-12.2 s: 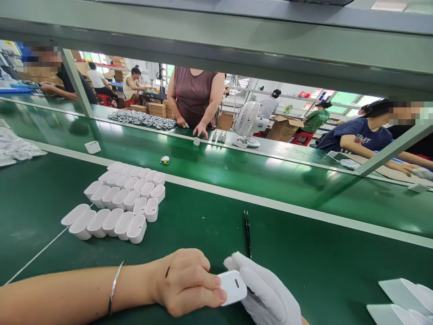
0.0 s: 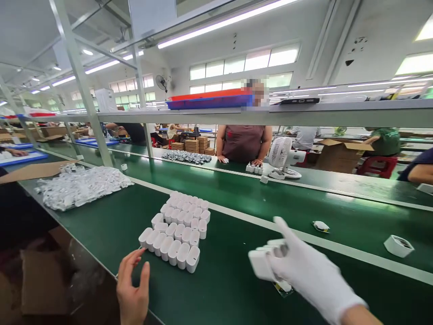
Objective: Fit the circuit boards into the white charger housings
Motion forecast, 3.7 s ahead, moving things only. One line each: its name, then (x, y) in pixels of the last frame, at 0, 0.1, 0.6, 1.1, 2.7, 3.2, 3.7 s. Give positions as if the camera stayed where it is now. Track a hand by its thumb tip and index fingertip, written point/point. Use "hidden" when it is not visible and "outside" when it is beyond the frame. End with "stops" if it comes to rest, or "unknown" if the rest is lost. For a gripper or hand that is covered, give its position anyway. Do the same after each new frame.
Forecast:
bunch of empty white housings: (265, 263) (232, 265) (221, 285) (220, 283) (231, 284) stops
left hand: (138, 258)/(137, 249) (149, 258)/(149, 248) (162, 227)/(164, 229) (168, 223)/(160, 229) (166, 204)/(164, 204) (167, 209)/(166, 207) (169, 213)/(167, 203)
right hand: (266, 245)/(271, 218) (239, 253)/(241, 221) (225, 271)/(232, 243) (225, 248)/(231, 237) unknown

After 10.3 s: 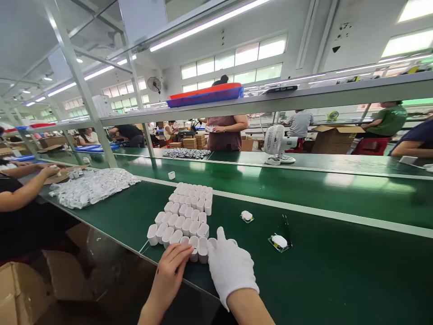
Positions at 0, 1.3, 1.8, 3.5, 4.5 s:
bunch of empty white housings: (208, 250) (214, 251) (211, 246) (196, 241) (196, 241)
white charger housing: hidden hidden hidden (246, 256) (267, 253)
left hand: (185, 254)/(195, 248) (204, 255)/(210, 240) (221, 267)/(216, 235) (156, 239)/(158, 235) (273, 260)/(274, 245)
right hand: (215, 242)/(221, 229) (227, 260)/(222, 261) (222, 253)/(216, 249) (248, 264)/(243, 230) (290, 230)/(289, 228)

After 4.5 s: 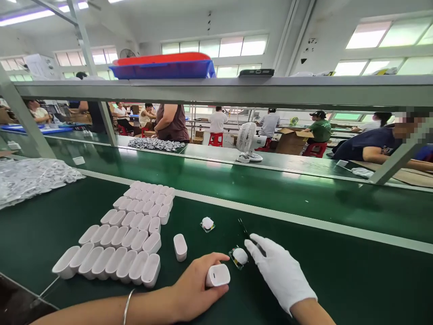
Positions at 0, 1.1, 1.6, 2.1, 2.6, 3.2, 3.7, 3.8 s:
white charger housing: (218, 276) (212, 267) (210, 268) (212, 271) (217, 270) (216, 262) stops
green circuit board with white pad: (239, 257) (225, 261) (222, 267) (220, 272) (219, 269) (216, 261) stops
black tweezers: (245, 230) (245, 230) (245, 230) (245, 230) (245, 230) (262, 242) (236, 259) (234, 260)
left hand: (223, 287)/(227, 263) (209, 281)/(221, 256) (208, 281)/(223, 257) (216, 281)/(225, 262) (222, 292)/(228, 262) (209, 275)/(214, 245) (208, 278)/(218, 256) (208, 278)/(219, 258)
right hand: (247, 241)/(247, 236) (234, 271)/(224, 259) (236, 271)/(224, 258) (224, 279)/(219, 252) (216, 264)/(211, 263) (270, 239)/(265, 246) (263, 253)/(241, 250) (261, 254)/(238, 251)

